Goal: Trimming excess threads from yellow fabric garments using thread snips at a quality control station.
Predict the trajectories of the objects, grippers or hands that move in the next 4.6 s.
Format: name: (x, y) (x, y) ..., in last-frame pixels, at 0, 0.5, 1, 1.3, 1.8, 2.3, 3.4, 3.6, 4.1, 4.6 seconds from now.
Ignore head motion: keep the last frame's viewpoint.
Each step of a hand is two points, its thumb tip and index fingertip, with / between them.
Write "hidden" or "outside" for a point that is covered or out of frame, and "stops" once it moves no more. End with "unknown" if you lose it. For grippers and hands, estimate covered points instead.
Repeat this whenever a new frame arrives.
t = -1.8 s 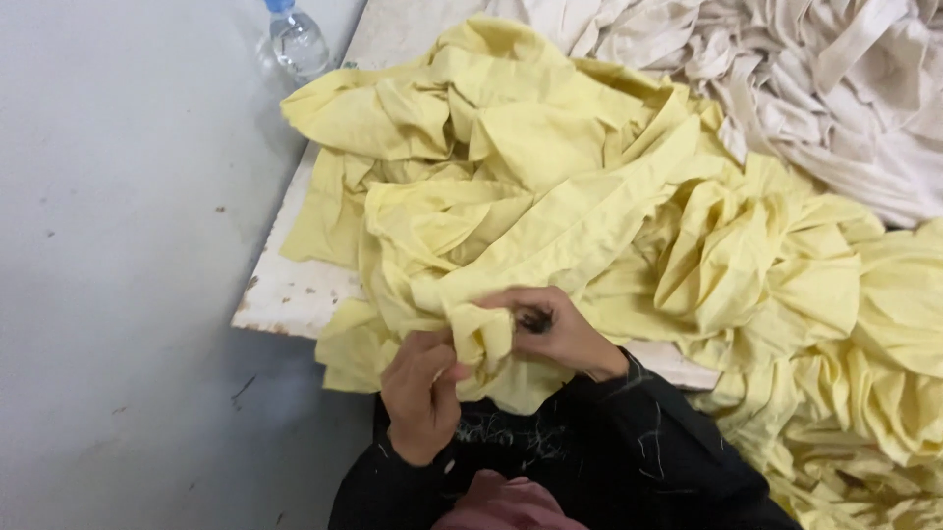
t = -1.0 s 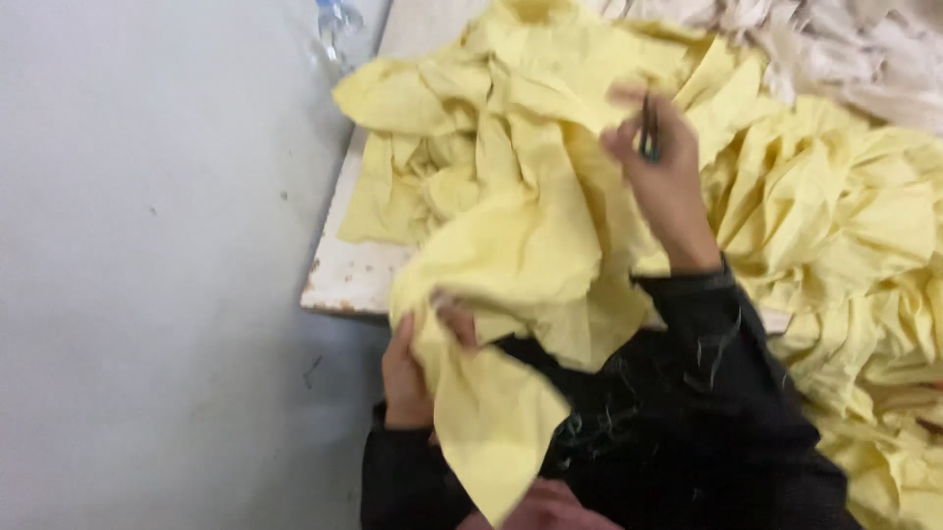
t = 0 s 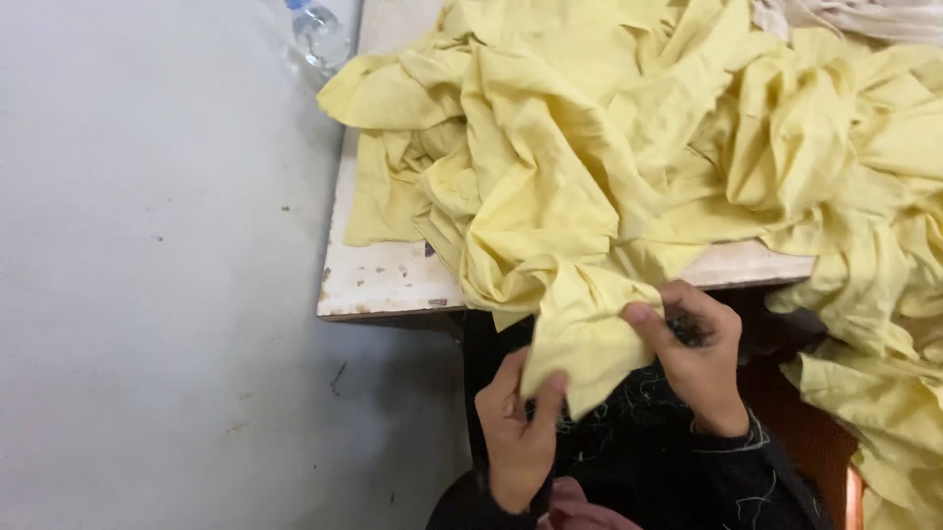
yellow garment: (545, 206) (560, 153) (629, 142) (638, 163) (626, 185) (603, 150) (581, 149) (568, 152) (559, 153) (559, 145)
black and teal thread snips: (684, 327) (739, 252) (906, 212) (914, 244) (863, 265) (781, 206) (759, 219) (735, 235) (714, 232) (722, 225)
left hand: (556, 375)/(551, 336) (639, 273)/(642, 274) (706, 235)/(698, 222) (782, 242)/(761, 247) (765, 259)/(744, 282) (737, 206)/(722, 224) (694, 226)/(712, 211) (674, 226)/(672, 227) (665, 236)/(661, 240) (662, 221)/(666, 185)
right hand: (625, 298)/(635, 297) (682, 242)/(679, 231) (841, 208)/(825, 235) (850, 224)/(828, 243) (836, 274)/(843, 231) (761, 218)/(774, 199) (711, 230)/(717, 194) (691, 213)/(683, 222) (707, 242)/(713, 214) (694, 249)/(734, 196)

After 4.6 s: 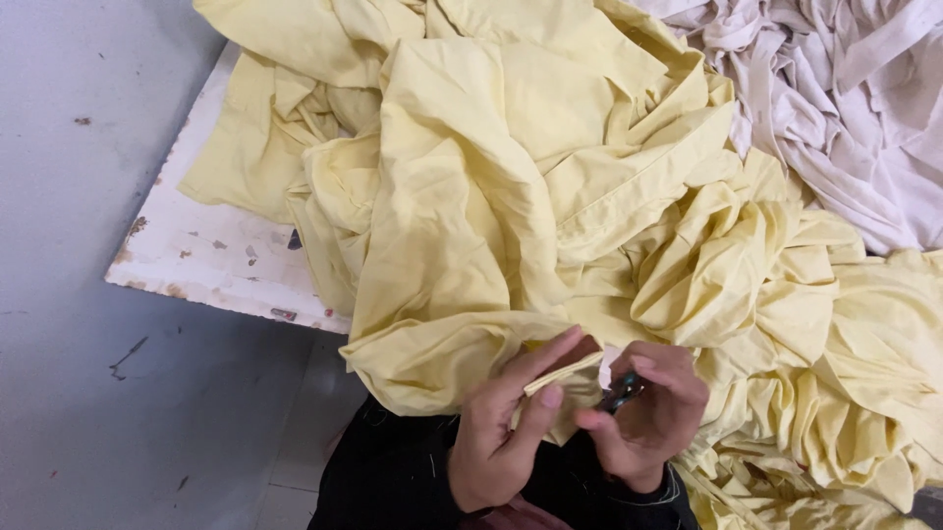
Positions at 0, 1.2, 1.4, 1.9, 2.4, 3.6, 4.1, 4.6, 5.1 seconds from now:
yellow garment: (479, 228) (475, 235) (476, 235) (477, 235) (480, 237) (491, 248) (516, 252) (542, 237) (550, 217)
black and teal thread snips: (619, 393) (615, 381) (612, 377) (608, 378) (643, 385) (737, 356) (823, 269) (819, 259) (735, 244)
left hand: (560, 386)/(580, 335) (537, 371)/(525, 417) (544, 378)/(592, 369) (541, 373)/(568, 396) (533, 365)/(536, 394) (557, 356)/(560, 290) (577, 381)/(587, 364) (639, 369)/(595, 339) (638, 303)/(640, 290)
right hand: (582, 406)/(643, 366) (583, 382)/(612, 373) (579, 383)/(608, 373) (577, 379)/(600, 375) (610, 407)/(649, 348) (690, 310)/(680, 329) (732, 227)/(788, 205) (716, 233)/(748, 182) (656, 241)/(660, 212)

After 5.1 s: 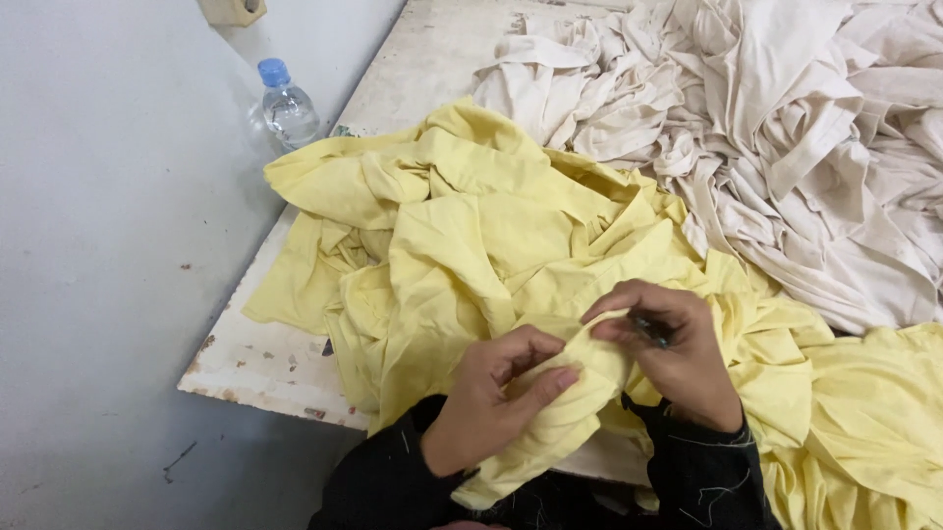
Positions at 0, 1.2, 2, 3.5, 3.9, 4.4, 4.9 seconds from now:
yellow garment: (508, 317) (511, 303) (512, 284) (510, 310) (494, 304) (491, 310) (486, 303)
black and teal thread snips: (648, 328) (579, 331) (603, 410) (616, 262) (645, 363) (600, 347) (559, 345)
left hand: (574, 376)/(576, 366) (566, 353)/(557, 346) (535, 358)/(488, 325) (489, 370)/(492, 358) (544, 370)/(563, 377) (510, 376)/(530, 368) (502, 380)/(527, 373)
right hand: (594, 330)/(589, 308) (580, 330)/(570, 317) (558, 406)/(562, 400) (572, 263)/(593, 278) (573, 351)/(573, 336) (563, 403)/(574, 309) (548, 355)/(550, 336)

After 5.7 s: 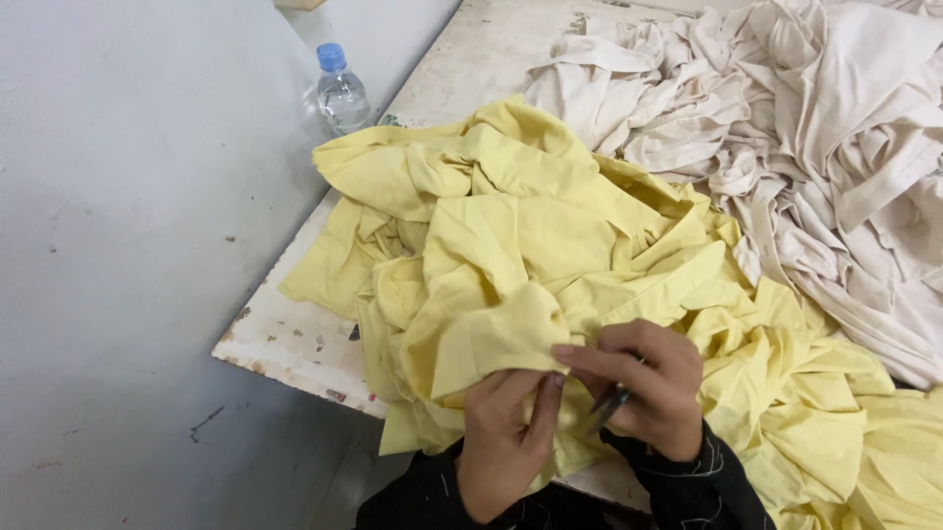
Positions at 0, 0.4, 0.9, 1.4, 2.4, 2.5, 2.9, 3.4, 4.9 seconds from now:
yellow garment: (516, 309) (514, 306) (519, 312) (518, 311) (520, 310) (521, 311) (512, 310) (509, 312) (541, 332)
black and teal thread snips: (611, 403) (642, 373) (621, 377) (597, 370) (580, 363) (584, 359) (640, 345) (586, 363) (601, 341)
left hand: (556, 378)/(567, 377) (574, 377)/(564, 360) (560, 374)/(563, 365) (554, 379)/(556, 371) (547, 382)/(554, 365) (549, 382)/(557, 363) (530, 379)/(533, 387) (541, 395)/(536, 387) (458, 374)/(486, 354)
right hand: (571, 358)/(559, 351) (591, 357)/(578, 362) (599, 357)/(580, 358) (586, 384)/(586, 355) (583, 366)/(580, 357) (589, 367)/(589, 349) (611, 358)/(630, 323) (573, 373)/(582, 355) (563, 375)/(567, 375)

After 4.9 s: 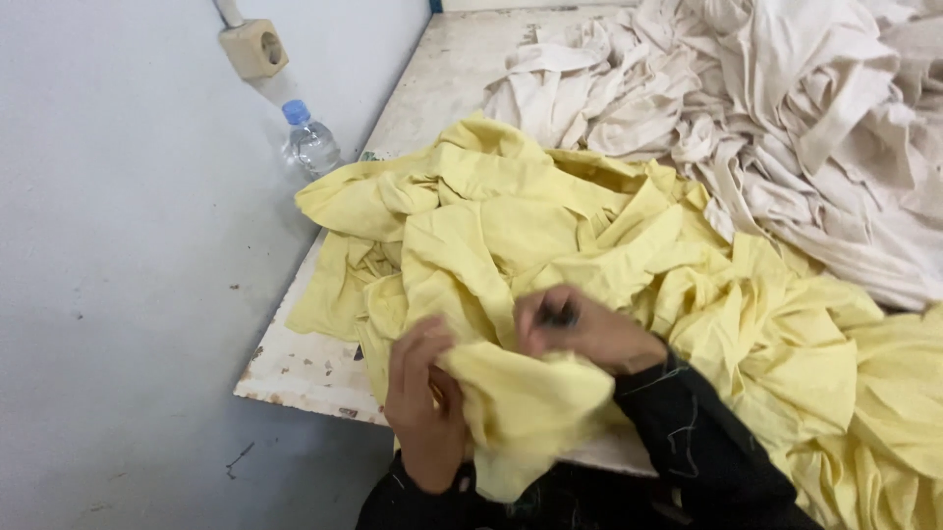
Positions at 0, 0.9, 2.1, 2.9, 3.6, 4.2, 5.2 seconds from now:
yellow garment: (501, 317) (506, 383) (530, 334) (475, 348) (472, 346) (487, 327) (590, 362)
black and teal thread snips: (557, 315) (619, 481) (719, 443) (593, 506) (570, 513) (561, 512) (759, 407)
left hand: (434, 367)/(452, 344) (455, 523)/(455, 464) (571, 395)/(587, 379) (541, 428)/(529, 424) (517, 465)/(521, 466) (518, 482)/(517, 478) (367, 312)/(373, 290)
right hand: (527, 351)/(533, 352) (586, 494)/(593, 441) (671, 449)/(656, 421) (560, 481)/(549, 495) (539, 469)/(541, 462) (538, 478)/(531, 475) outside

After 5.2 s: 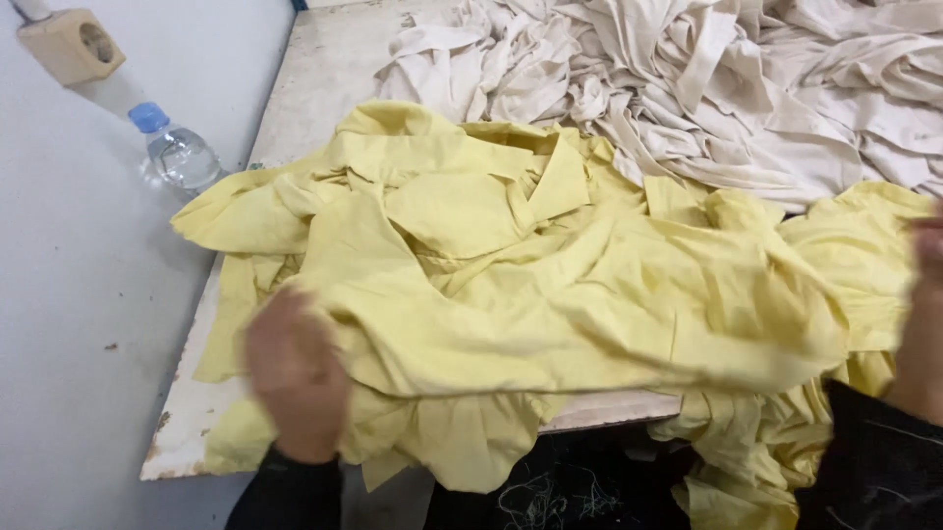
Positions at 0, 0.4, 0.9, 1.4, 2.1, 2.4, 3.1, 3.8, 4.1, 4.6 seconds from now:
yellow garment: (560, 317) (552, 322) (549, 313) (539, 315) (524, 326) (524, 329) (519, 332) stops
black and teal thread snips: (721, 316) (768, 264) (611, 263) (645, 367) (651, 426) (607, 450) (611, 401) (594, 404) (594, 407) (582, 418)
left hand: (308, 320)/(308, 295) (441, 348)/(424, 283) (523, 341)/(502, 276) (561, 371)/(557, 380) (506, 415)/(503, 431) (526, 429)/(516, 434) (535, 414)/(525, 419) (547, 410)/(554, 404) (539, 404)/(530, 426) (539, 394)/(529, 418)
right hand: (918, 242)/(930, 227) (721, 261)/(758, 218) (586, 278)/(601, 263) (595, 380)/(594, 359) (596, 400)/(593, 392) (546, 422)/(551, 394) (601, 417)/(610, 386) (587, 411)/(594, 393) (592, 415)/(601, 400) (582, 424)/(589, 412)

